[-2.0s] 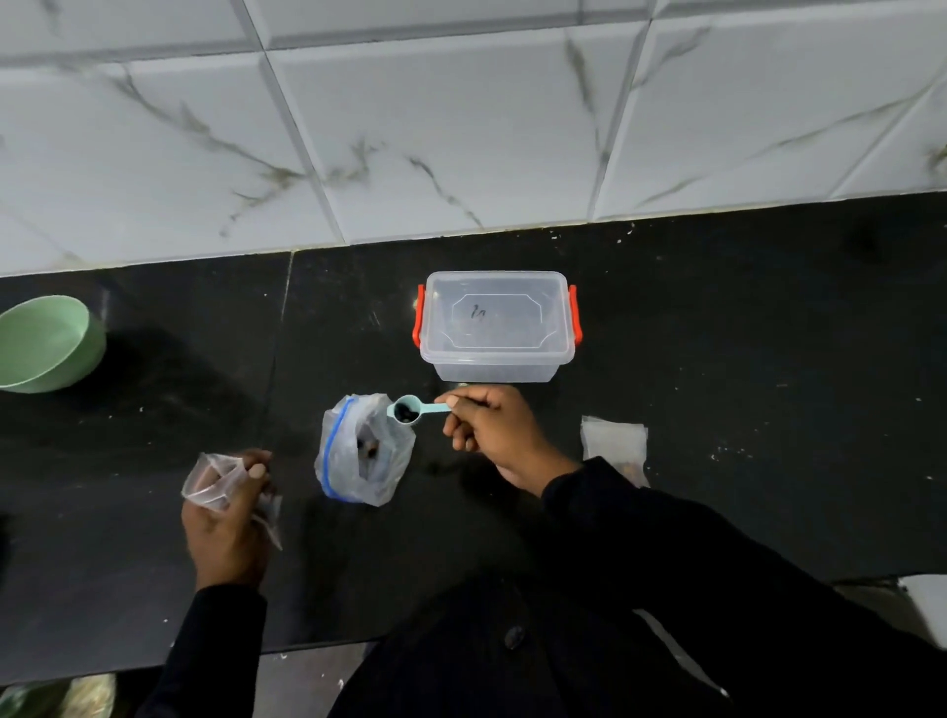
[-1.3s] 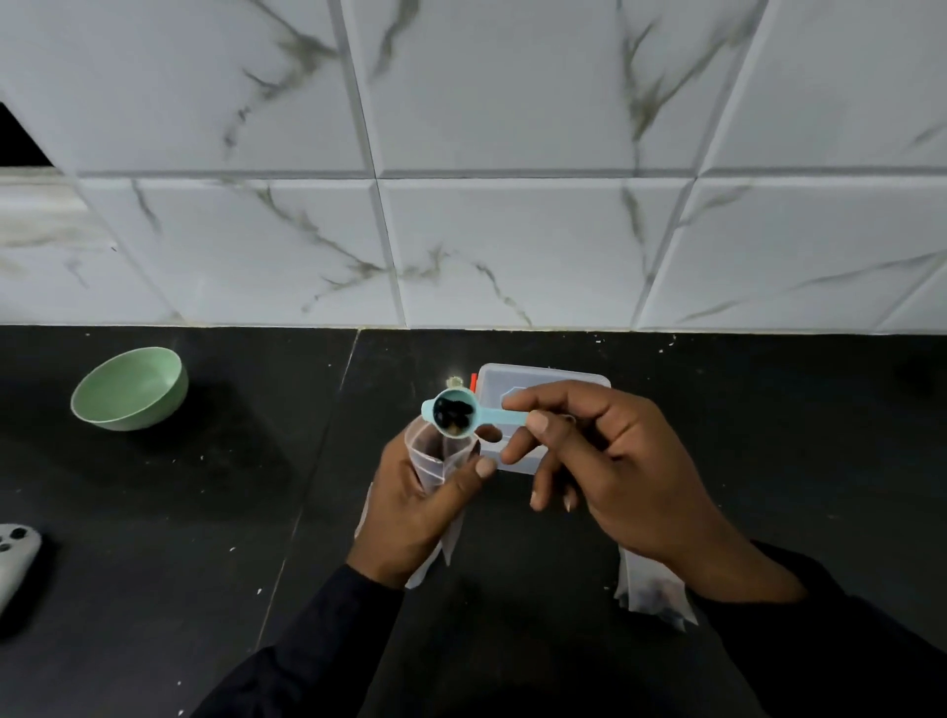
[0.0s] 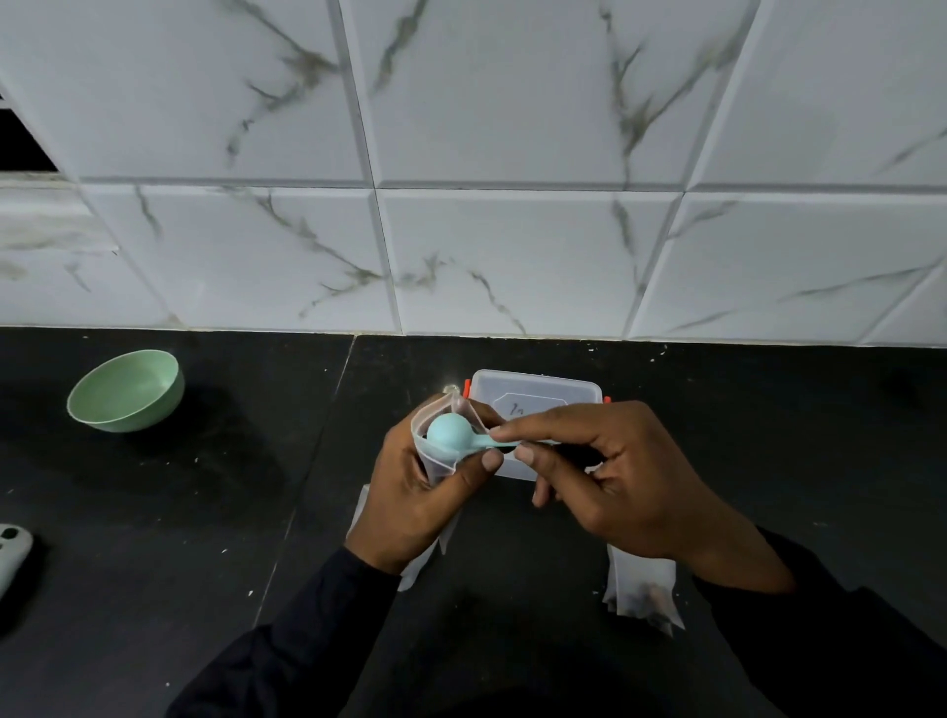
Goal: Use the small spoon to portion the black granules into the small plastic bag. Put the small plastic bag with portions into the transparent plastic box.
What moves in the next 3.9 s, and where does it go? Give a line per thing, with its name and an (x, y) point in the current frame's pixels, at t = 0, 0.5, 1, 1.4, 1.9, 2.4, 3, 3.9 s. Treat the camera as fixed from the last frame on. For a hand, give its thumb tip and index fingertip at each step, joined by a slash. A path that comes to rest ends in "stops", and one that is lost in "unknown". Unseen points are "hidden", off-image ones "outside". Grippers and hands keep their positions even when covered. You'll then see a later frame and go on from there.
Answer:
small light blue spoon: (473, 438) (494, 395) (438, 513) (410, 521) (502, 457) (528, 403) (523, 399) (510, 389)
small clear plastic bag: (444, 450) (424, 444) (249, 442) (219, 467) (246, 425) (330, 405) (387, 434) (462, 409)
left hand: (497, 442)/(496, 427) (479, 434)/(477, 420) (296, 425)/(309, 410) (265, 452)/(280, 436) (289, 416)/(303, 402) (357, 407)/(397, 380) (416, 427)/(470, 416) (478, 400)/(499, 413)
right hand: (519, 439)/(484, 414) (545, 399)/(532, 379) (444, 497)/(450, 506) (430, 523)/(420, 525) (530, 446)/(521, 447) (554, 411)/(549, 420) (453, 371)/(446, 351) (478, 406)/(493, 374)

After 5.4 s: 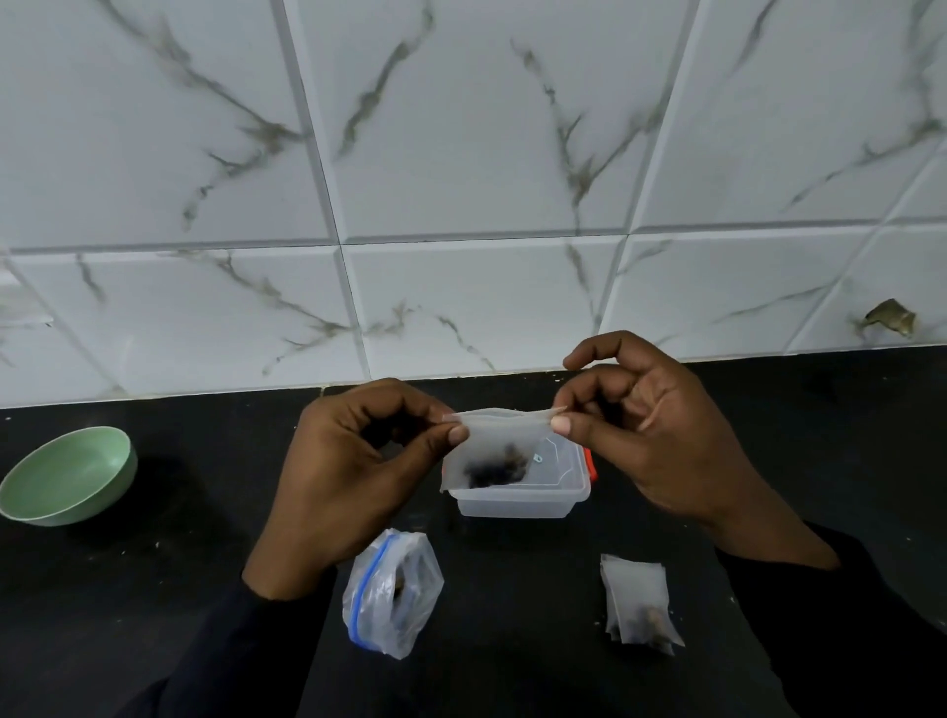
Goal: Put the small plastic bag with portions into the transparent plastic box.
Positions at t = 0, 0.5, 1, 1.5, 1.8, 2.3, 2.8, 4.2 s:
small clear plastic bag: (500, 450) (515, 463) (533, 482) (515, 461) (528, 454) (663, 543) (640, 590) (641, 546)
large bag with blue zipper: (392, 592) (392, 592) (392, 592) (392, 592) (392, 592) (392, 592) (392, 592) (403, 559)
left hand: (464, 432)/(460, 421) (484, 439)/(475, 443) (515, 468)/(504, 471) (487, 443)/(481, 446) (496, 429)/(490, 430) (453, 474)/(449, 473) (444, 484)/(444, 482) (445, 636)/(400, 614)
right hand: (548, 421)/(561, 374) (528, 459)/(516, 425) (511, 444)/(499, 459) (540, 424)/(517, 442) (573, 418)/(526, 408) (676, 497)/(670, 524) (658, 553)/(676, 535) (422, 548)/(395, 496)

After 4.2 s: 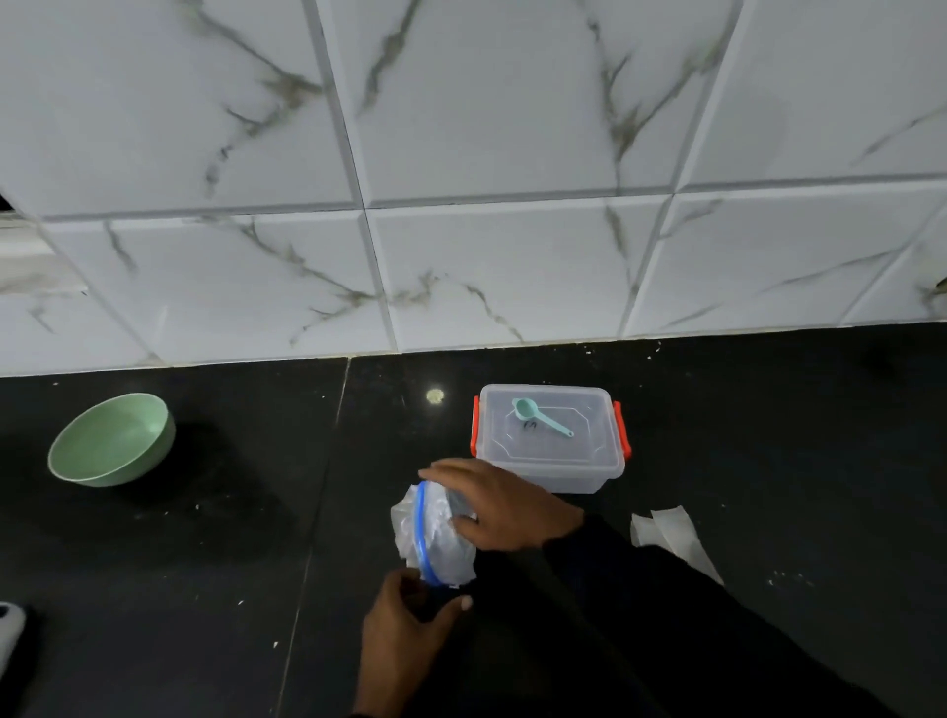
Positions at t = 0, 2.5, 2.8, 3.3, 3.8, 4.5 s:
large bag with blue zipper: (434, 533) hidden hidden hidden (420, 385) (431, 309)

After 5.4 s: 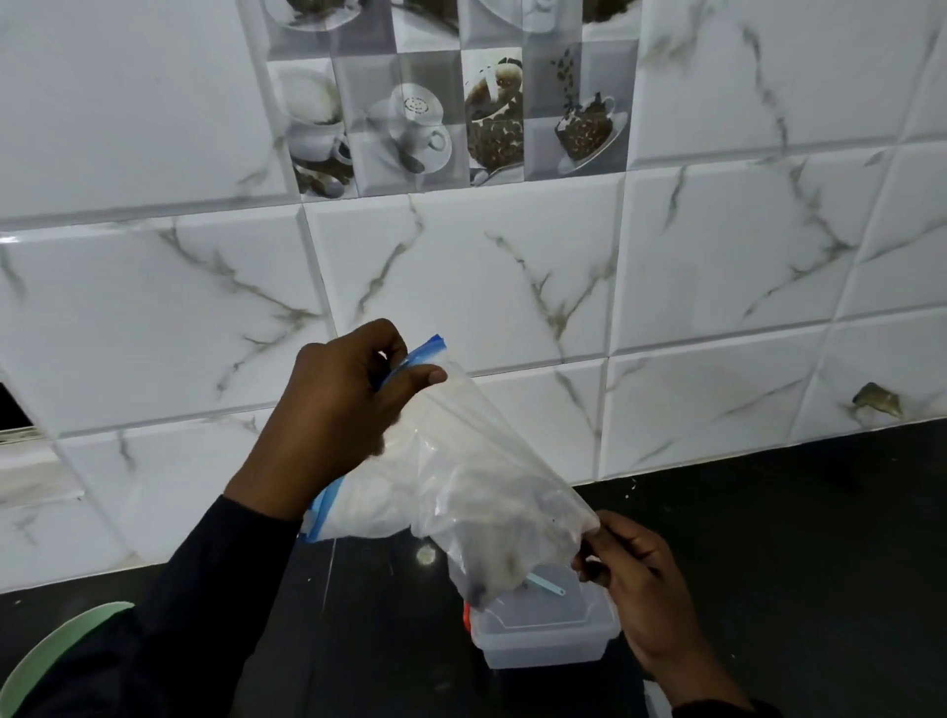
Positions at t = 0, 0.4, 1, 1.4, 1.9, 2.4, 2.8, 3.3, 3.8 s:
large bag with blue zipper: (459, 481) (481, 443) (484, 469) (466, 532) (477, 569) (477, 588) (545, 698) (551, 577) (579, 630)
left hand: (445, 364)/(396, 377) (434, 319)/(393, 336) (458, 346)/(411, 362) (473, 363)/(419, 375) (538, 475)/(497, 470) (497, 461)/(477, 487) (571, 579)/(557, 568) (468, 506)/(428, 482) (528, 535)/(537, 529)
right hand: (591, 531)/(558, 530) (577, 571)/(526, 541) (542, 595)/(530, 609) outside (551, 677)/(533, 599) (626, 709)/(588, 644) (581, 565)/(562, 539) (653, 462)/(633, 470) (549, 554)/(526, 487)

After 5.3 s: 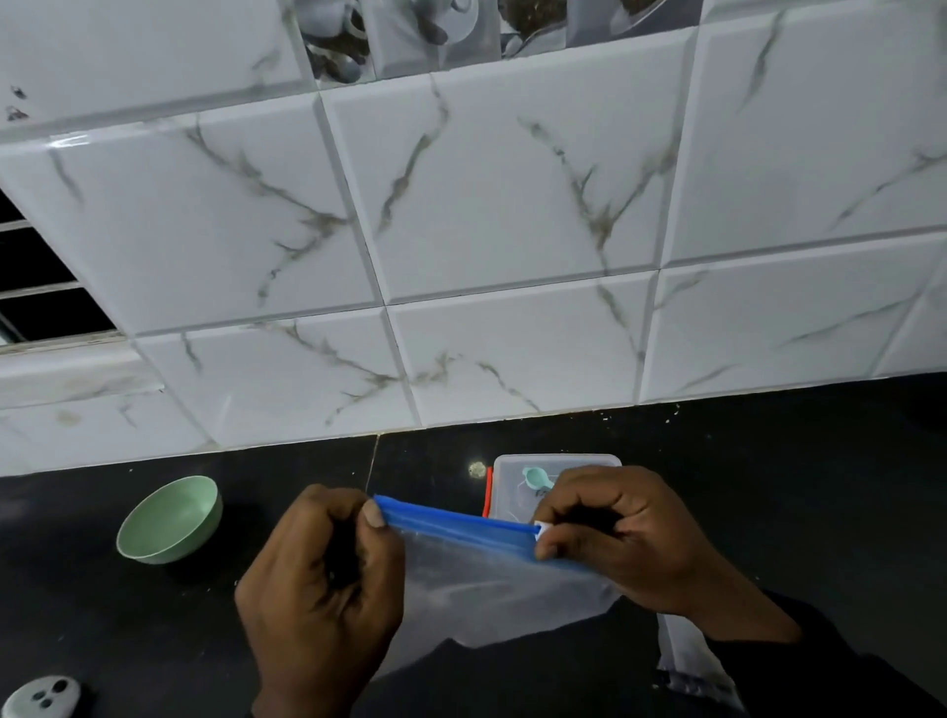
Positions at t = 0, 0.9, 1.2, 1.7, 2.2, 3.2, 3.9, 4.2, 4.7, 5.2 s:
large bag with blue zipper: (473, 580) (472, 561) (445, 581) (384, 617) (383, 553) (392, 553) (392, 545) (391, 546) (394, 536) (395, 533)
left hand: (370, 496)/(380, 520) (299, 510)/(312, 508) (303, 562)/(308, 572) (302, 580)/(305, 590) (313, 525)/(314, 533) (405, 583)/(393, 576) (408, 576)/(399, 554) (405, 565)/(397, 548) (412, 554)/(399, 525) (410, 550)/(401, 525)
right hand: (524, 535)/(516, 537) (559, 515)/(553, 536) (513, 517)/(505, 545) (423, 529)/(434, 542) (435, 493)/(448, 503) (415, 589)/(415, 559) (421, 560)/(414, 520) (412, 552)/(412, 521) stops

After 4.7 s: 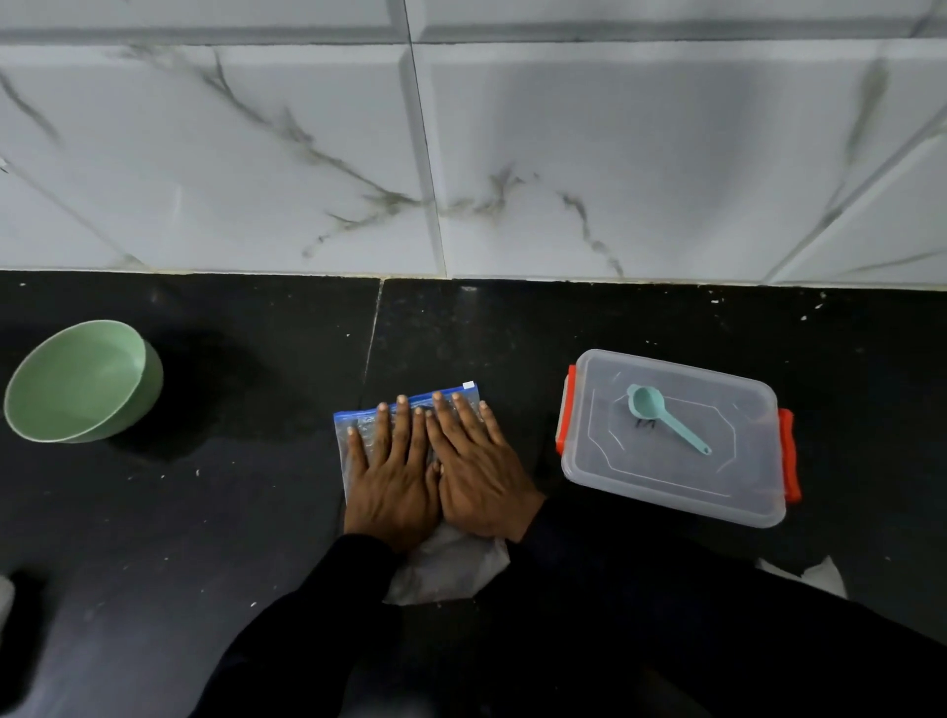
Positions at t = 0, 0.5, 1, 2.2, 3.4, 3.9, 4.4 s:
small light blue spoon: (666, 417) (666, 417) (666, 417) (631, 497) (781, 544) (807, 543) (754, 515)
large bag with blue zipper: (426, 496) (425, 484) (429, 529) outside stops
transparent lidded box with red latches: (675, 437) (675, 437) (675, 437) (636, 518) (609, 545) (613, 552) (619, 549)
left hand: (434, 463)/(415, 418) (431, 455)/(417, 416) (430, 450)/(416, 418) (559, 518)/(526, 485) (480, 533)/(493, 570) (484, 538)/(496, 544) (546, 547)/(503, 567)
right hand: (434, 464)/(433, 417) (440, 457)/(437, 413) (491, 525)/(483, 462) (643, 508)/(631, 491) (749, 533)/(731, 564) (764, 527)/(749, 553) (689, 559)/(733, 547)

